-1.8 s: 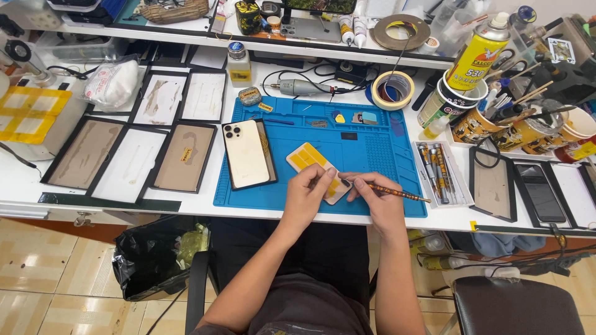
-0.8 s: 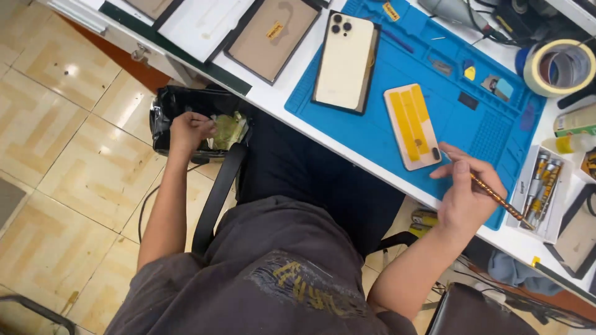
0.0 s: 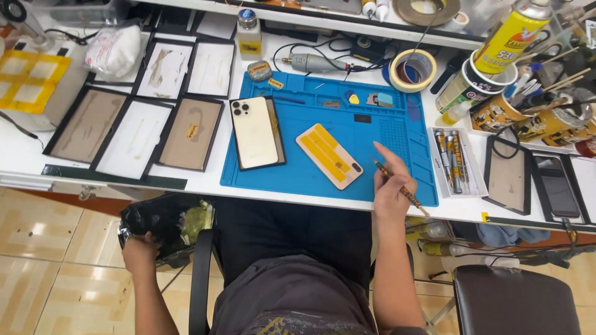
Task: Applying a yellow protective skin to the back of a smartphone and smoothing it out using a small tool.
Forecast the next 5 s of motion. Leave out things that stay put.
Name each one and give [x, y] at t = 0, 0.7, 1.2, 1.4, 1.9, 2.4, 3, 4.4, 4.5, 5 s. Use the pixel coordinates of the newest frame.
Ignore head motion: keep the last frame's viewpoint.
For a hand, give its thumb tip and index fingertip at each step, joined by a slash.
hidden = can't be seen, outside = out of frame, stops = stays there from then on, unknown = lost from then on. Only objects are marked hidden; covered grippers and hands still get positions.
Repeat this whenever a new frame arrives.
pink smartphone with yellow tape strips: [329, 156] [327, 159] [347, 151] [334, 142] [323, 146] [328, 151] stops
craft knife with orange patterned handle: [400, 188] [341, 186] [352, 190] [349, 185] [380, 190] [355, 190] [354, 192] stops
left hand: [148, 234]/[154, 242] [223, 232]/[223, 252] [338, 156]/[325, 146] [334, 136]/[326, 125] [321, 138]/[316, 125] [325, 145]/[323, 133] stops
right hand: [401, 176]/[378, 145] [324, 182]/[340, 173] [335, 172]/[361, 176] [335, 167]/[351, 166] [368, 166]/[364, 150] [341, 169]/[337, 158] [340, 169]/[335, 157] stops

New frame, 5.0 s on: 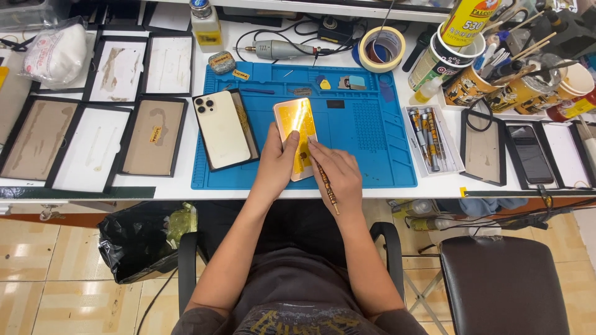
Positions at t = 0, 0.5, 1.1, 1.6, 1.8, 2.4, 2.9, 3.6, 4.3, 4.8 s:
pink smartphone with yellow tape strips: [298, 139] [301, 142] [301, 142] [302, 143] [303, 142] [311, 147] [311, 152] [301, 145] stops
craft knife with orange patterned handle: [325, 180] [325, 181] [323, 180] [327, 181] [331, 181] [362, 172] [347, 183] [345, 178] [337, 178] [335, 179]
left hand: [298, 131]/[295, 121] [302, 132]/[298, 121] [302, 132]/[296, 121] [302, 133]/[293, 122] [306, 134]/[294, 121] [312, 138]/[315, 124] [312, 137]/[321, 149] [294, 128]/[303, 149] [301, 132]/[309, 148] [302, 134]/[310, 146]
right hand: [309, 154]/[306, 145] [311, 151]/[310, 144] [309, 152]/[310, 148] [314, 155]/[309, 144] [315, 154]/[311, 142] [337, 152]/[331, 143] [320, 161]/[312, 155] [325, 155]/[321, 146] [317, 158]/[314, 150] [314, 156]/[312, 149]

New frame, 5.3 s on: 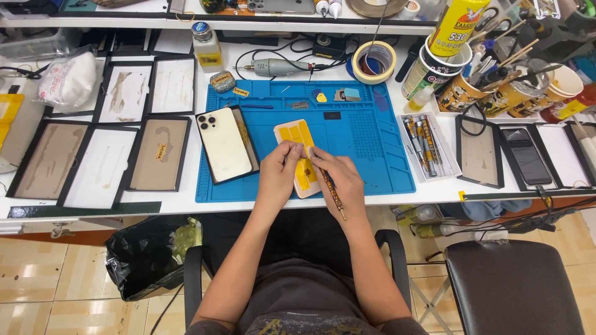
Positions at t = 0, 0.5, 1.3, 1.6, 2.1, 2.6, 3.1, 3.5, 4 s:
craft knife with orange patterned handle: [331, 187] [335, 187] [348, 193] [341, 196] [349, 191] [342, 196] [344, 190] [346, 190] [333, 190]
right hand: [312, 164]/[309, 161] [320, 163]/[311, 157] [326, 167]/[319, 161] [319, 170]/[311, 165] [325, 169]/[316, 165] [317, 173]/[309, 169] [314, 173]/[311, 165] [320, 169]/[317, 162] [313, 168]/[310, 161]

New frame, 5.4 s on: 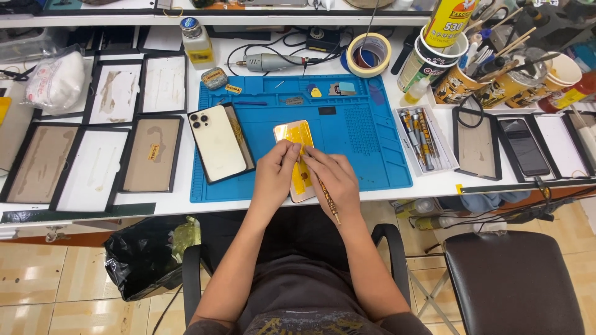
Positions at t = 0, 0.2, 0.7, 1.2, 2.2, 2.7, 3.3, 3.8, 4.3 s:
craft knife with orange patterned handle: [324, 191] [325, 191] [340, 198] [330, 205] [330, 191] [331, 189] [330, 191] [331, 188] [349, 189]
right hand: [308, 164]/[303, 158] [310, 164]/[301, 156] [319, 166]/[309, 158] [309, 175]/[298, 169] [306, 166]/[306, 158] [305, 163]/[310, 160] [311, 164]/[312, 161] [311, 162]/[310, 159] [329, 159]/[320, 151]

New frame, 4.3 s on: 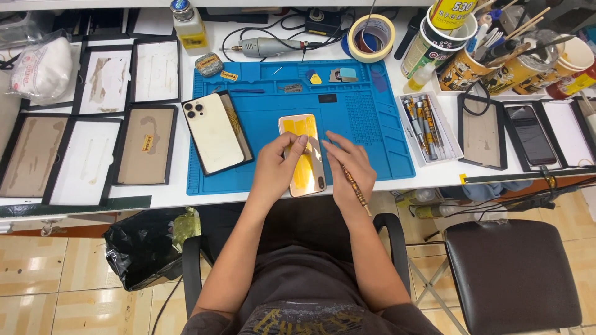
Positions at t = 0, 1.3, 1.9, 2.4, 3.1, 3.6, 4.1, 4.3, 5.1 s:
pink smartphone with yellow tape strips: [302, 154] [297, 141] [292, 142] [299, 142] stops
craft knife with orange patterned handle: [351, 181] [379, 138] [353, 150] [339, 159] stops
left hand: [306, 138]/[310, 153] [298, 134]/[302, 154] [290, 130]/[295, 151] [233, 91]/[252, 104] [266, 58]/[264, 85] [265, 63]/[270, 60] [260, 55]/[268, 67] [261, 56]/[269, 76] [260, 65]/[262, 60]
right hand: [331, 150]/[321, 142] [367, 120]/[340, 119] [327, 127]/[316, 120] [313, 141]/[313, 128] [313, 140]/[314, 129] [314, 139]/[315, 130] [313, 140]/[314, 130] stops

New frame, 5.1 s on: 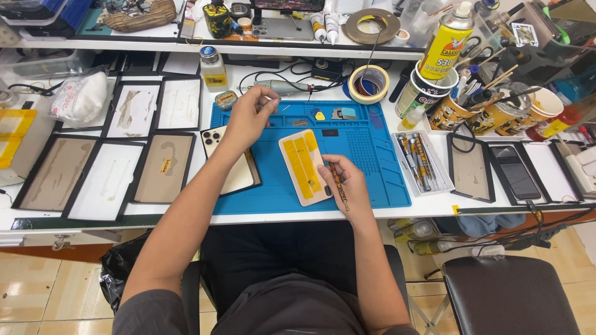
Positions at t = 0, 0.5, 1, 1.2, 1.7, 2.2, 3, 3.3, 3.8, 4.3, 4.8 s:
craft knife with orange patterned handle: [339, 186] [338, 187] [337, 186] [338, 186] [337, 187] [336, 186] [337, 187] [343, 179] [335, 177] [327, 188] [321, 187]
left hand: [274, 101]/[277, 98] [277, 103]/[277, 100] [276, 100]/[277, 98] [276, 101]/[277, 99] [274, 101]/[274, 93] [272, 101]/[275, 97] [299, 118]/[299, 124] [300, 135]/[299, 140] [297, 132]/[296, 137] stops
right hand: [317, 169]/[318, 159] [317, 169]/[317, 159] [317, 170]/[317, 161] [317, 170]/[317, 160] [317, 170]/[317, 160] [317, 169]/[316, 159] [317, 171]/[316, 160] [328, 163]/[322, 152] [316, 159]/[313, 152] [306, 167]/[301, 160] [304, 166]/[301, 158]

